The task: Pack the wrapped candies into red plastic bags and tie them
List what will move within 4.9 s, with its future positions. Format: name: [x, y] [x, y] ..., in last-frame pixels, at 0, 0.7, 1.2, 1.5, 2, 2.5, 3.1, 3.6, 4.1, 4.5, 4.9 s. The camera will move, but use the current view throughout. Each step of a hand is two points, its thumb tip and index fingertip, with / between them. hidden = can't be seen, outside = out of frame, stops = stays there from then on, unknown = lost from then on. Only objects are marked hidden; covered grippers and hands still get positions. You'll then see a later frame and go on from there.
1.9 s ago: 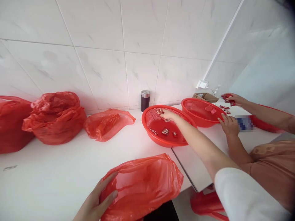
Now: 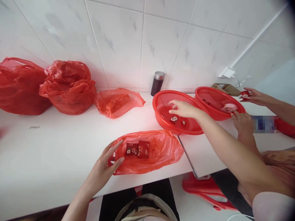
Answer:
red plastic bag: [147, 152] [143, 153] [143, 153] [141, 153] [146, 152] [144, 154] [140, 157] [139, 156] [146, 140] [140, 131] [133, 127]
red plastic colander basket: [180, 113] [180, 113] [180, 113] [180, 113] [180, 113] [180, 113] [181, 119] [184, 113] stops
red candy with white emblem: [174, 119] [174, 119] [160, 132] [147, 145] [146, 146] [146, 146] [146, 146] [146, 146] hidden hidden hidden
red candy with white dots: hidden hidden hidden [152, 144] [158, 144] [158, 144] [158, 144] [158, 144] hidden hidden hidden
small red wrapped candy: [183, 123] [183, 123] [183, 123] [183, 123] [180, 121] [175, 118] [147, 162] [147, 162] hidden hidden hidden
right hand: [168, 113]/[166, 105] [223, 115]/[222, 109] unknown

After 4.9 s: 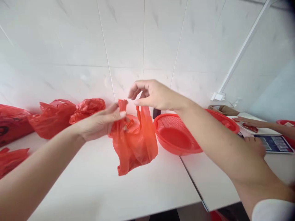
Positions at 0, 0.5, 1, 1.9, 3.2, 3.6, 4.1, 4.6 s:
red plastic bag: [135, 142] [117, 154] [123, 144] [122, 149] [132, 160] [132, 160] [130, 161] [128, 157]
left hand: [129, 112]/[134, 108] [125, 117]/[122, 131] [116, 133]/[122, 136] [93, 158]/[98, 155] [120, 156]/[127, 147] [121, 158]/[126, 148] [126, 148]/[124, 149] [103, 140]/[106, 144]
right hand: [136, 104]/[130, 99] [126, 126]/[126, 122] [127, 121]/[121, 120] [137, 129]/[138, 134] [141, 147]/[142, 147] [136, 150]/[142, 148] [138, 153]/[142, 154] [142, 144]/[147, 150]

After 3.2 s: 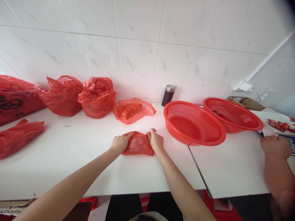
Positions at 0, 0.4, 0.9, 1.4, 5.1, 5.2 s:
red plastic colander basket with sticker: [232, 115] [232, 115] [232, 115] [232, 115] hidden [252, 100]
left hand: [128, 139]/[134, 132] [128, 141]/[133, 132] [133, 133]/[132, 134] [111, 122]/[114, 127] unknown
right hand: [148, 133]/[150, 133] [143, 135]/[149, 134] [145, 138]/[149, 140] [151, 130]/[156, 137] unknown

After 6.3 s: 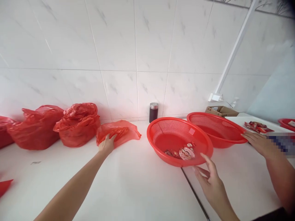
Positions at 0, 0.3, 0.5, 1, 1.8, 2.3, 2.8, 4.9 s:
red plastic bag: [115, 133] [121, 137] [126, 144] [118, 157] [146, 191] [138, 203] [130, 191] [135, 207]
thin red plastic bag: [127, 132] [130, 136] [135, 141] [129, 141] [118, 140] stops
right hand: [193, 169]/[199, 158] [161, 189]/[158, 188] [138, 169]/[134, 169] [134, 159]/[132, 159] [165, 188]/[168, 192] [173, 188]/[172, 184] unknown

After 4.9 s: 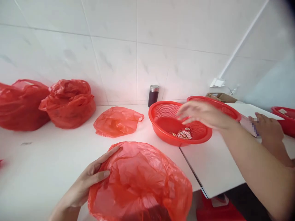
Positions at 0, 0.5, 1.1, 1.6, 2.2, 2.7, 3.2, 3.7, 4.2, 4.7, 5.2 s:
red plastic bag: [141, 183] [138, 163] [153, 179] [149, 173] [146, 178] [147, 176] stops
round pink cartoon candy packet: [185, 134] [186, 135] [190, 136] [162, 130] [151, 162] [144, 170] stops
left hand: [111, 166]/[120, 148] [115, 152]/[121, 137] [123, 169]/[127, 142] [117, 170]/[124, 140] [114, 177]/[123, 142] [114, 179]/[125, 144] [114, 176]/[125, 143] [116, 170]/[120, 139] stops
right hand: [181, 125]/[178, 121] [183, 140]/[180, 133] [186, 140]/[186, 136] [153, 129]/[157, 122] [147, 156]/[147, 155] [162, 121]/[159, 117] unknown

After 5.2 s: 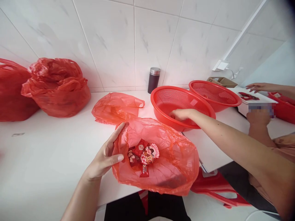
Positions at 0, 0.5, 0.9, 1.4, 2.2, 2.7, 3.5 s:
red plastic bag: [155, 157] [155, 157] [153, 161] [153, 166] [156, 158] [157, 161] [155, 156]
round pink cartoon candy packet: [150, 153] [150, 153] [150, 153] [150, 153] [163, 151] [161, 152] [155, 140]
shiny red candy with gold lettering: [173, 115] [145, 163] [145, 163] [145, 163] [158, 162] [164, 162] [148, 164]
left hand: [124, 153]/[125, 124] [125, 154]/[124, 124] [122, 153]/[123, 124] [123, 152]/[118, 123] [128, 161]/[128, 129] [132, 153]/[113, 129] [123, 154]/[121, 157]
right hand: [171, 109]/[172, 110] [169, 116]/[165, 111] [176, 144]/[167, 134] [176, 144]/[167, 138] [166, 157]/[159, 151] [163, 146]/[157, 146] [169, 148]/[158, 139]

